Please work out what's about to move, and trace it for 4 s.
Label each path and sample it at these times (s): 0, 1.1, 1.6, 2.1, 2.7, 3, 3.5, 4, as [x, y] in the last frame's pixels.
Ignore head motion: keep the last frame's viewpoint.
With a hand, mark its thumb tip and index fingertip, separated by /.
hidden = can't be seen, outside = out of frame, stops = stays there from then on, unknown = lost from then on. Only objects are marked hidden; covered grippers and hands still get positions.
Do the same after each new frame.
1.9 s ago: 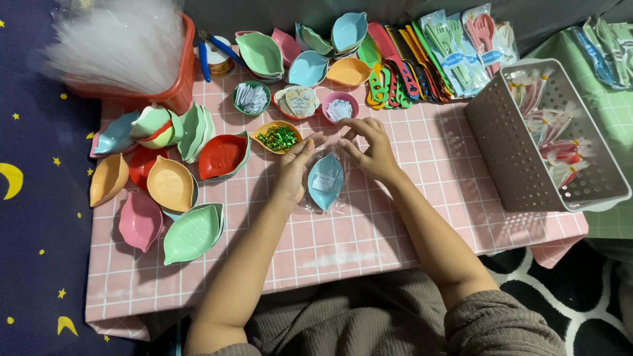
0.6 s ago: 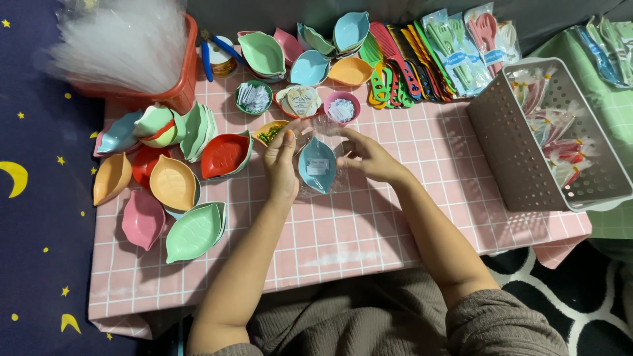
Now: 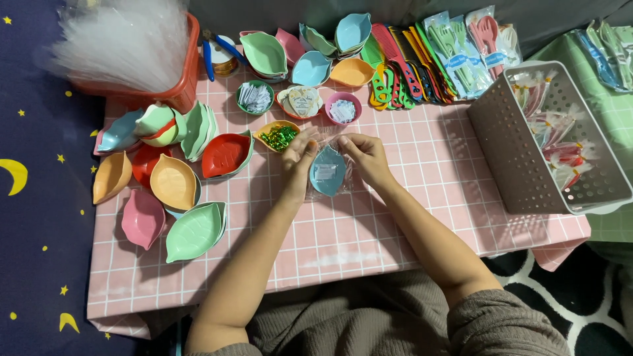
blue leaf-shaped dish in clear plastic bag: [327, 171] [332, 179] [332, 180] [332, 184] [335, 182] [333, 182] stops
left hand: [313, 139]/[313, 125] [331, 144]/[334, 139] [330, 146]/[330, 145] [313, 138]/[316, 133] [335, 151]/[334, 146] [332, 151]/[334, 146] [330, 150]/[324, 147] [328, 150]/[323, 149]
right hand: [335, 136]/[332, 150] [335, 149]/[329, 148] [332, 152]/[328, 155] [331, 152]/[329, 155] [338, 147]/[335, 158] [335, 149]/[331, 156] [335, 148]/[330, 155] [327, 155]/[321, 155]

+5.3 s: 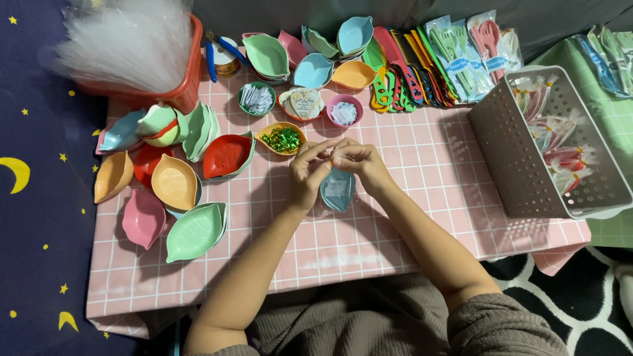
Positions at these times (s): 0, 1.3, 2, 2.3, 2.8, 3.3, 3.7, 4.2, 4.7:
blue leaf-shaped dish in clear plastic bag: [337, 187] [343, 185] [343, 182] [343, 182] [343, 187] [344, 185] [347, 186] stops
gold twist tie: hidden hidden hidden hidden [317, 148] [330, 153] [334, 155] [337, 155] [337, 150]
left hand: [333, 163]/[338, 142] [271, 139]/[278, 134] [277, 133]/[283, 129] [277, 136]/[286, 132] [319, 149]/[326, 139] [328, 152]/[334, 143] [333, 151]/[331, 137] [336, 153]/[333, 148] [335, 148]/[339, 142]
right hand: [327, 163]/[329, 164] [331, 158]/[331, 154] [331, 155]/[332, 151] [330, 155]/[332, 152] [330, 168]/[329, 161] [329, 164]/[330, 160] [334, 162]/[335, 162] [336, 158]/[339, 159] [338, 154]/[341, 156]

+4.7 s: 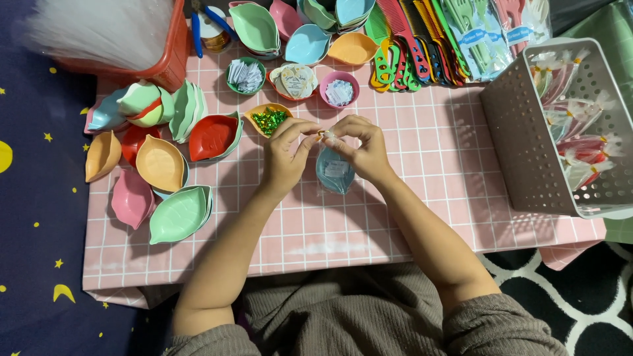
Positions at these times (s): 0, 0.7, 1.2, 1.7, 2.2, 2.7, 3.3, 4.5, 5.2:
blue leaf-shaped dish in clear plastic bag: [335, 170] [326, 158] [327, 159] [334, 163] [328, 163] [330, 165] [327, 164] [320, 168] [320, 170]
left hand: [319, 133]/[323, 127] [314, 132]/[319, 127] [321, 135]/[322, 129] [324, 137]/[326, 131] [319, 134]/[315, 123] [323, 140]/[322, 128] [323, 136]/[322, 128] [316, 137]/[302, 128] [311, 135]/[302, 128]
right hand: [324, 139]/[328, 141] [323, 135]/[324, 129] [323, 135]/[325, 126] [322, 132]/[334, 127] [324, 134]/[324, 129] [324, 139]/[335, 128] [325, 139]/[333, 135] [319, 142]/[321, 143] [313, 144]/[312, 141]

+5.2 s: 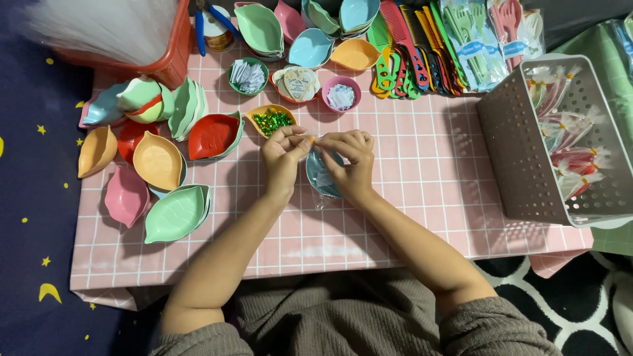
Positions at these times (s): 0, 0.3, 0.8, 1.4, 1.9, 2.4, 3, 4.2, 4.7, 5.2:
blue leaf-shaped dish in clear plastic bag: [321, 173] [318, 174] [314, 177] [311, 178] [308, 177] [310, 176] [319, 179] [315, 177] [315, 172] [316, 177]
gold twist tie: [312, 139] [307, 138] [308, 142] [301, 137] [303, 137] [321, 146] [326, 148] [322, 144] [317, 140] [317, 144]
left hand: [313, 138]/[305, 130] [310, 136]/[305, 124] [314, 136]/[310, 120] [304, 138]/[302, 123] [304, 138]/[305, 122] [315, 147]/[308, 117] [326, 150]/[319, 127] [324, 143]/[317, 132] [317, 138]/[315, 129] [316, 135]/[314, 136]
right hand: [316, 147]/[315, 144] [319, 148]/[312, 145] [317, 147]/[316, 143] [315, 150]/[307, 149] [316, 150]/[310, 149] [324, 139]/[328, 128] [330, 137]/[329, 140] [329, 143]/[334, 134] [330, 137]/[346, 109] [315, 148]/[332, 113]

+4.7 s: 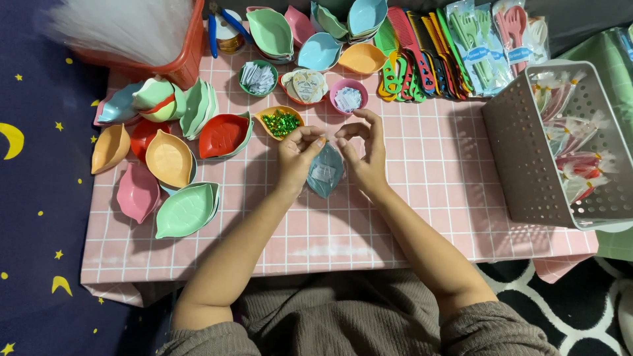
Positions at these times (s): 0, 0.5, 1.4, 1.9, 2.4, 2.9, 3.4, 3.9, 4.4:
blue leaf-shaped dish in clear plastic bag: [324, 170] [324, 176] [332, 174] [332, 180] [352, 169] [622, 180] [601, 200] stops
left hand: [325, 138]/[324, 129] [325, 135]/[322, 136] [325, 136]/[325, 142] [329, 134]/[325, 138] [313, 127]/[318, 124] [317, 137]/[321, 124] [313, 139]/[312, 115] [314, 137]/[309, 113] [297, 131]/[296, 107]
right hand: [339, 137]/[355, 110] [323, 147]/[341, 114] [330, 143]/[350, 114] [323, 149]/[342, 118] [343, 142]/[342, 137] outside outside [612, 176]/[609, 178] [522, 144]/[542, 115]

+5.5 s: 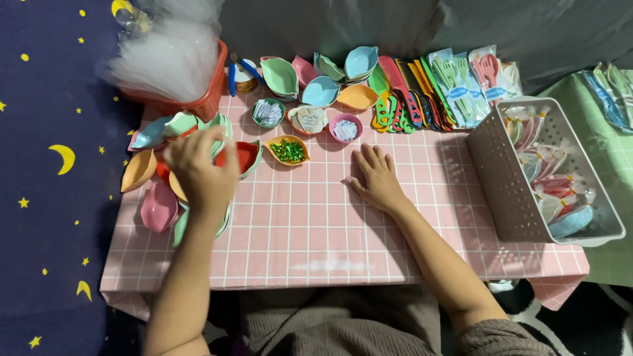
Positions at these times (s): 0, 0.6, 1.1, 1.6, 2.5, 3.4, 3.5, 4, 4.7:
empty clear plastic bag: hidden [137, 81] [83, 56] [312, 157] [337, 194] [323, 149] [321, 149] [321, 159] [323, 159]
left hand: [227, 142]/[225, 133] [147, 91]/[147, 87] [106, 72]/[101, 71] [305, 160]/[287, 126] [317, 170]/[318, 160] [326, 179]/[319, 158] [328, 180]/[323, 159] [314, 165]/[323, 162] [316, 164]/[325, 161]
right hand: [346, 180]/[354, 151] [348, 179]/[355, 151] [348, 178]/[356, 150] [350, 179]/[356, 153] [351, 171]/[349, 151] [354, 174]/[353, 152] [353, 174]/[354, 152] [356, 169]/[367, 145] [356, 168]/[370, 147]

